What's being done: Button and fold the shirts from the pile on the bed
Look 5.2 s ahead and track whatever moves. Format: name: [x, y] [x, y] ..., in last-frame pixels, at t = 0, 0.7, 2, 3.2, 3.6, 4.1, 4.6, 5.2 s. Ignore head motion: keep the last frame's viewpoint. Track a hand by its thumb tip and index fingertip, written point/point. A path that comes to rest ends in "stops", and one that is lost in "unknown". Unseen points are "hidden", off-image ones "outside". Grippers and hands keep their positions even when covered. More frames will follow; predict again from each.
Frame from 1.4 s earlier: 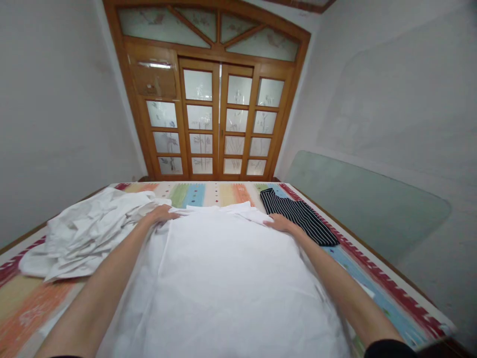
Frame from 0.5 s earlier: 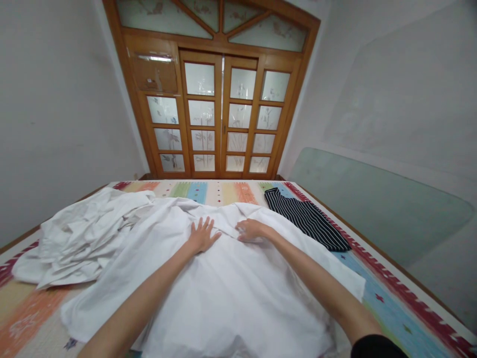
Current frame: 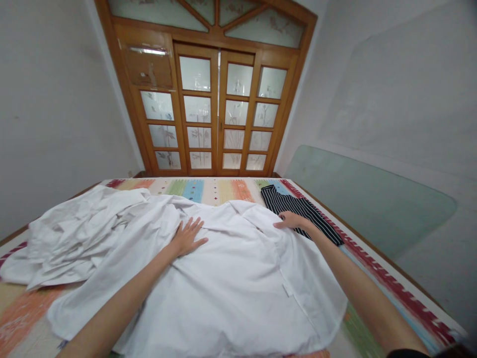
left hand: [207, 239]/[204, 223] [175, 206]/[170, 197] [202, 243]/[211, 235] [167, 213]/[166, 213] [130, 178]/[127, 177] [100, 183]/[100, 182] unknown
right hand: [273, 225]/[278, 223] [286, 210]/[286, 209] [205, 199]/[203, 200] [216, 213]/[215, 208] [214, 215]/[216, 208] unknown

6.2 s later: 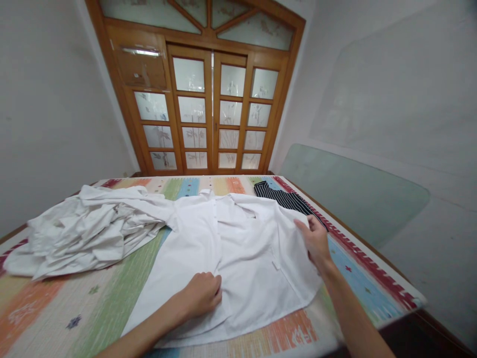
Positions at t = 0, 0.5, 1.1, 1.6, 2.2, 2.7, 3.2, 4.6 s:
white button-up shirt: [225, 251] [221, 251] [222, 253] [220, 252] [220, 250] [217, 248] [217, 244] [218, 243]
left hand: [220, 291]/[216, 293] [220, 316]/[216, 312] [232, 251]/[221, 256] [225, 251]/[222, 256] [227, 253]/[222, 239] [219, 250]/[222, 236] [217, 243]/[221, 241] unknown
right hand: [295, 221]/[299, 226] [238, 298]/[231, 296] [233, 334]/[231, 331] [242, 208]/[243, 211] [236, 188]/[239, 189] [225, 190]/[224, 191] [225, 194]/[226, 192] [232, 198]/[235, 203]

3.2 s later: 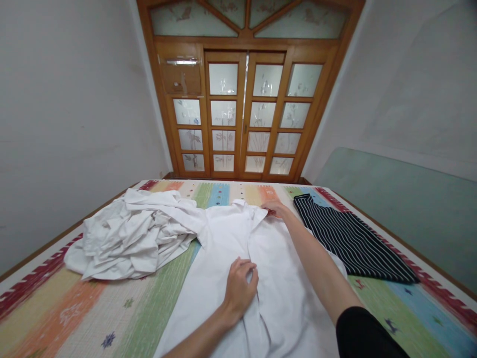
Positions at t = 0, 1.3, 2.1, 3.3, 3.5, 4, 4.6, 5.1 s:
right hand: [260, 206]/[262, 204] [270, 212]/[272, 218] [272, 210]/[274, 215] [257, 212]/[256, 201] [257, 214]/[257, 202] [257, 212]/[255, 213] [322, 266]/[333, 277] [341, 255]/[346, 261]

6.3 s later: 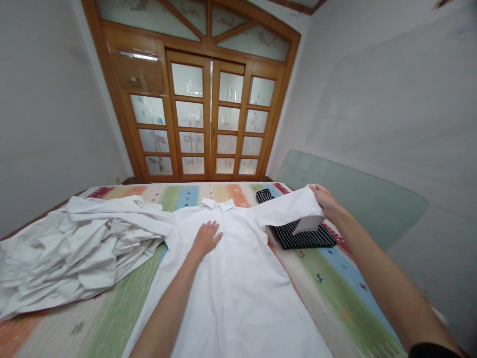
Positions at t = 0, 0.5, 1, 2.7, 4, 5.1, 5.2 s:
white button-up shirt: [221, 266] [222, 265] [222, 265] [223, 277] [227, 273] [223, 263] [223, 263]
right hand: [305, 185]/[305, 191] [273, 205]/[270, 207] [215, 218]/[218, 215] outside/[280, 323] unknown

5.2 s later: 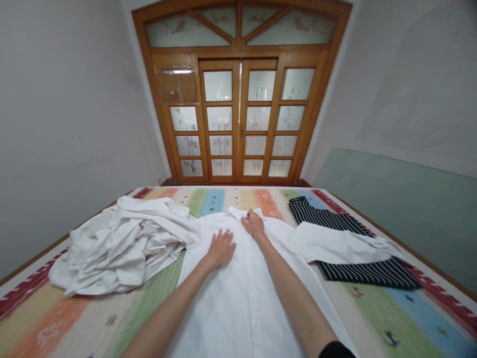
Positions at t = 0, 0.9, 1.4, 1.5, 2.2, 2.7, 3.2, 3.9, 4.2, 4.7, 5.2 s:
left hand: [234, 244]/[233, 234] [244, 218]/[246, 218] [243, 215]/[245, 215] [244, 215]/[246, 216] [244, 216]/[247, 217] [247, 216]/[246, 216] [246, 216]/[245, 216] [244, 218]/[245, 217] [244, 217]/[245, 218] [243, 216]/[242, 221] [243, 217]/[241, 223]

